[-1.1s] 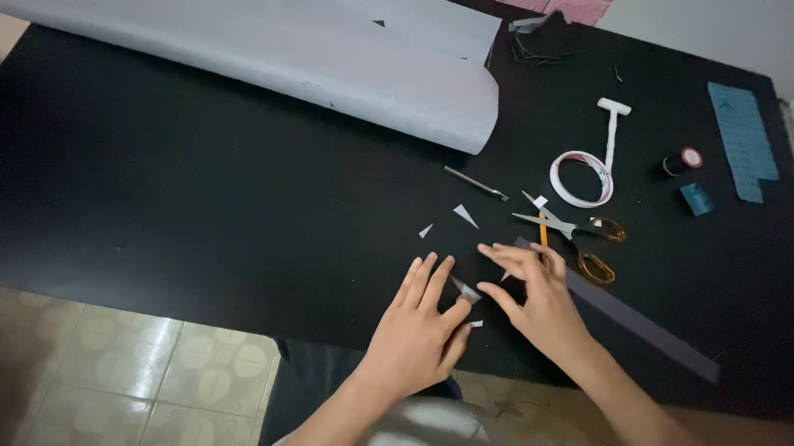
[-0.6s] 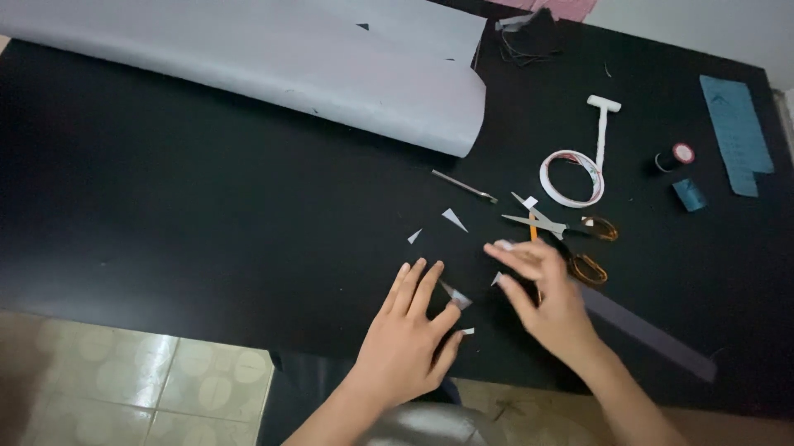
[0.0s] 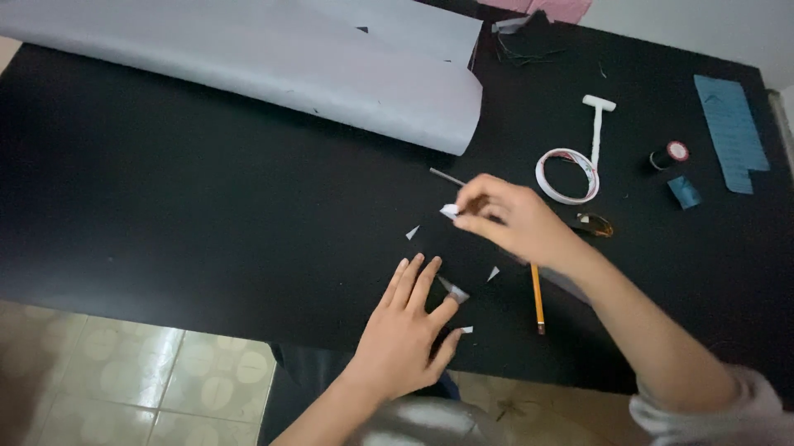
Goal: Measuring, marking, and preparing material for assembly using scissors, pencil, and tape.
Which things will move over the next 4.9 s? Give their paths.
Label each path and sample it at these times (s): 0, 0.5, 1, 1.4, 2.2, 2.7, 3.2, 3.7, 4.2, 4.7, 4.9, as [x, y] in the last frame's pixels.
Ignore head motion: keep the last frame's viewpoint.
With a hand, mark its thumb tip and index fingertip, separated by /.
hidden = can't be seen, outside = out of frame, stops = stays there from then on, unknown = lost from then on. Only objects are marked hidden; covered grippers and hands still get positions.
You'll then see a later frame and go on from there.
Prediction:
small white tape piece: [449, 211] [422, 225] [416, 230] [418, 205] [422, 214] [415, 227] [415, 231] [416, 229] [425, 202] [427, 206] [426, 213]
right hand: [460, 226]/[456, 215] [424, 224]/[432, 226] [431, 221]/[425, 228] [435, 205]/[429, 207] [424, 210]/[432, 215] [421, 218]/[425, 227] [424, 213]/[425, 225] [426, 209]/[424, 225] [431, 191]/[437, 203] [434, 195]/[439, 205] [432, 201]/[437, 213]

